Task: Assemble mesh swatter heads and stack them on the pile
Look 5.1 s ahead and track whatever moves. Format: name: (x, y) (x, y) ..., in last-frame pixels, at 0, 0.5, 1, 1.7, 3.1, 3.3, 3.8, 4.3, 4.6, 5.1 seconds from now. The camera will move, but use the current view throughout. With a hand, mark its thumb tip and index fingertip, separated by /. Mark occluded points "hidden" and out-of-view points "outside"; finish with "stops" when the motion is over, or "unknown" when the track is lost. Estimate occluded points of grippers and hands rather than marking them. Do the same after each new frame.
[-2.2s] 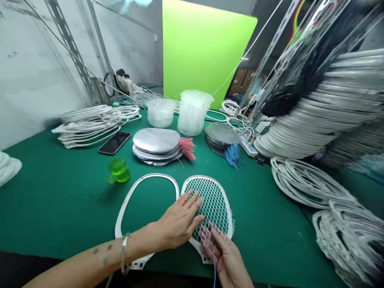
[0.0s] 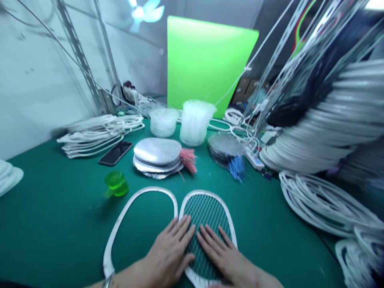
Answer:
clear plastic ribbed spacer: hidden (195, 108) (202, 130) (210, 231) (206, 237) (206, 236) (206, 226) stops
right hand: (205, 285)/(192, 233) (196, 103)/(199, 103) (206, 137)/(201, 138) (226, 265)/(208, 263) (210, 201)/(205, 193) (212, 202)/(208, 193) outside outside outside (214, 277)/(221, 285)

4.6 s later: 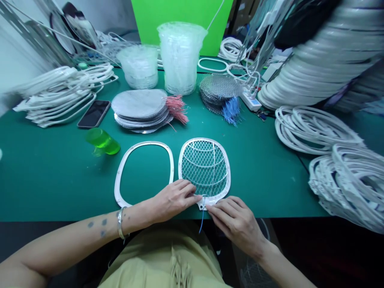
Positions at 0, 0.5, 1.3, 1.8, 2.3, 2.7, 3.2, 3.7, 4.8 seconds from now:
white plastic swatter frame: (204, 170) (204, 169) (233, 164) stops
metal mesh with blue wire: (204, 169) (204, 167) (233, 165) stops
clear plastic ribbed spacer: (204, 169) (204, 167) (238, 174) stops
metal mesh with blue wire: hidden hidden (222, 78) (218, 76) (220, 74) (220, 76) (224, 57) (222, 79) (171, 170)
left hand: (191, 199)/(201, 197) (188, 197)/(208, 199) (201, 155)/(197, 136) (224, 91)/(217, 99) (226, 82)/(224, 90) (215, 77)/(217, 101) (216, 67)/(216, 75) (195, 86)/(196, 97) (133, 176)/(136, 167)
right hand: (214, 212)/(206, 209) (209, 196)/(214, 199) (234, 94)/(235, 102) (227, 91)/(230, 92) (229, 86)/(230, 90) (235, 85)/(234, 90) (246, 78)/(240, 92) (232, 102)/(230, 96) (170, 182)/(179, 177)

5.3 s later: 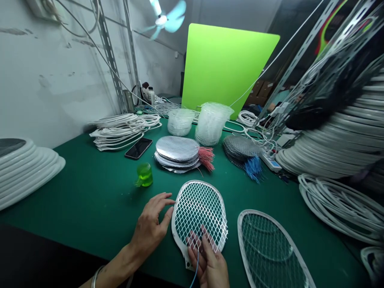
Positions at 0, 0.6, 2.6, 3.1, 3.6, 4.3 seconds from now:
clear plastic ribbed spacer: hidden hidden hidden hidden (182, 138) (205, 220)
left hand: (172, 208)/(175, 204) (195, 226)/(200, 205) (194, 242)/(197, 221) unknown
right hand: (204, 228)/(202, 230) (211, 258)/(204, 262) (199, 239)/(193, 224) unknown

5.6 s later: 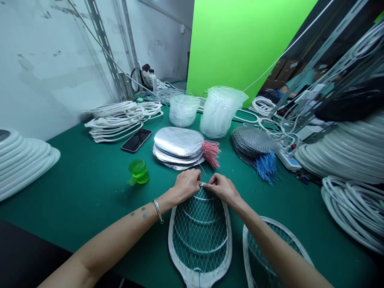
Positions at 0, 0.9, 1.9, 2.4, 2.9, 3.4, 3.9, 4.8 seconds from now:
white plastic swatter frame: (200, 233) (199, 230) (199, 224) (199, 228) (203, 224) stops
metal mesh with blue wire: (200, 230) (200, 225) (199, 219) (199, 223) (203, 222) stops
clear plastic ribbed spacer: (200, 228) (200, 220) (199, 217) (199, 222) (203, 222) stops
fine silver mesh with red wire: (179, 140) (179, 140) (179, 140) (179, 140) (179, 140) (179, 140) (177, 131) (202, 221)
left hand: (199, 181)/(199, 181) (193, 270)/(196, 261) (178, 286)/(194, 282) (183, 282)/(198, 263) (195, 239)/(202, 208) (194, 237)/(200, 205) (176, 133)/(175, 132) (183, 227)/(174, 201)
right hand: (206, 183)/(212, 185) (223, 280)/(218, 272) (204, 274)/(213, 281) (216, 270)/(222, 273) (200, 138)/(203, 137) (198, 125)/(201, 125) (198, 136)/(201, 139) (203, 267)/(200, 262)

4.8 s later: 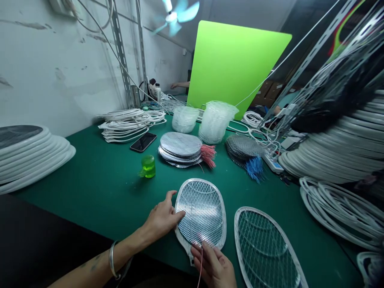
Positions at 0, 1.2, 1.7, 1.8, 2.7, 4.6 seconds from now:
left hand: (185, 210)/(177, 193) (217, 208)/(214, 192) (216, 206)/(214, 191) (216, 206)/(214, 189) (215, 205)/(216, 190) (221, 210)/(220, 192)

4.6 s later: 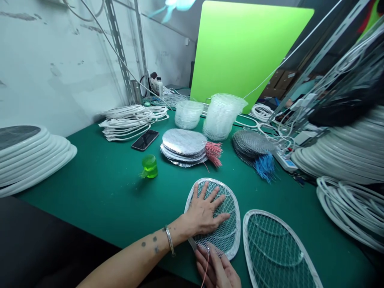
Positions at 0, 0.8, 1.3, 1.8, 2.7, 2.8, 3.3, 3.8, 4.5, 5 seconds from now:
white plastic swatter frame: (212, 220) (212, 220) (212, 220) (212, 220) (212, 220) (212, 220) (212, 220) (212, 220) (212, 220) (220, 215)
metal mesh with blue wire: (212, 218) (212, 218) (212, 218) (212, 218) (212, 218) (212, 218) (212, 218) (212, 218) (212, 218) (220, 212)
clear plastic ribbed spacer: (212, 218) (212, 218) (212, 218) (212, 218) (212, 218) (212, 218) (212, 218) (212, 218) (212, 218) (220, 212)
left hand: (229, 215)/(227, 195) (223, 210)/(225, 194) (216, 205)/(221, 189) (210, 202)/(216, 190) outside outside/(204, 287) (204, 285)/outside (203, 284)/outside (192, 229)/(196, 212) (194, 223)/(199, 199)
right hand: (215, 243)/(208, 243) (217, 248)/(207, 250) (205, 238)/(210, 203) (204, 240)/(210, 203) (204, 254)/(202, 205) (204, 256)/(202, 205) (202, 255)/(202, 205) (201, 255)/(202, 205) (202, 254)/(203, 205) (203, 250)/(210, 205)

